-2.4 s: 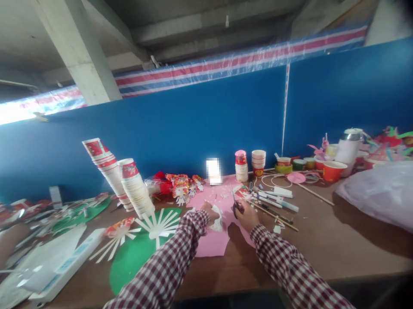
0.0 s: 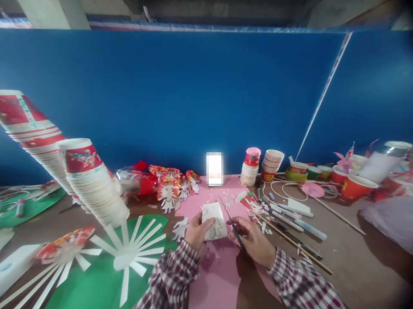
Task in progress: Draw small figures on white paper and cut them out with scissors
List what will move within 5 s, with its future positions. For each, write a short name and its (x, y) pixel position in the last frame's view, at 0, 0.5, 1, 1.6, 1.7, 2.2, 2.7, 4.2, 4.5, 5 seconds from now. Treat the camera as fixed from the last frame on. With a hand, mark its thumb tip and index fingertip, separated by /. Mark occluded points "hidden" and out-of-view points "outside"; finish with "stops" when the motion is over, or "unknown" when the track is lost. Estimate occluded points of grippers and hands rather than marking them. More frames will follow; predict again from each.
white paper with drawn figure: (214, 221) (212, 220) (212, 220) (211, 221) (211, 221) (216, 226) (215, 227) stops
black-handled scissors: (234, 225) (231, 232) stops
left hand: (217, 218)/(214, 213) (213, 214)/(211, 212) (213, 214)/(211, 212) (212, 214)/(211, 213) (212, 215)/(212, 214) (218, 219)/(217, 219) (218, 219)/(217, 220) (219, 222)/(218, 223) stops
right hand: (230, 236)/(226, 225) (228, 242)/(224, 233) (229, 245)/(223, 236) (228, 245)/(224, 238) (227, 244)/(224, 238) (227, 243)/(223, 240) (227, 244)/(224, 243) stops

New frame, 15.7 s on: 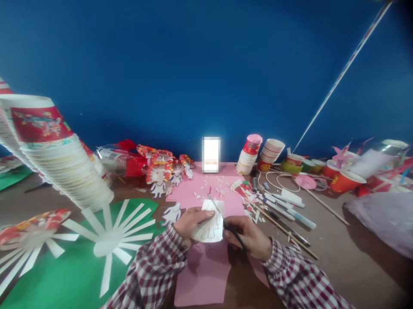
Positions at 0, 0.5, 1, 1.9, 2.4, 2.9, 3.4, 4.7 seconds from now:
left hand: (215, 212)/(216, 219) (215, 210)/(217, 218) (216, 210)/(217, 216) (215, 208)/(215, 210) (217, 210)/(216, 211) (218, 210)/(217, 212) stops

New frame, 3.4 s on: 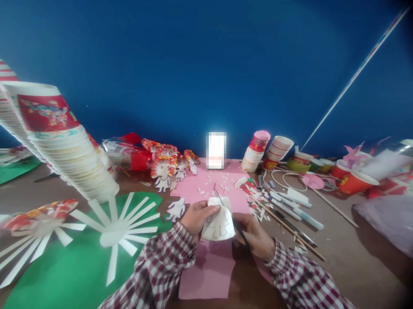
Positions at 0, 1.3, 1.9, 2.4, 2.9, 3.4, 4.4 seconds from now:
white paper with drawn figure: (219, 220) (220, 220) (220, 219) (220, 220) (221, 221) (229, 236) (229, 235)
black-handled scissors: (232, 218) (232, 219) (233, 218) (232, 218) (247, 199) (245, 204) (240, 205)
left hand: (223, 206)/(222, 209) (224, 206)/(224, 210) (224, 207)/(224, 210) (223, 205)/(223, 209) (227, 213)/(225, 209) (236, 231)/(232, 229) (237, 229)/(232, 224)
right hand: (227, 234)/(232, 234) (226, 234)/(219, 227) (225, 233)/(219, 228) (223, 231)/(219, 227) (241, 206)/(238, 198) (238, 214)/(234, 206) (235, 220)/(231, 206)

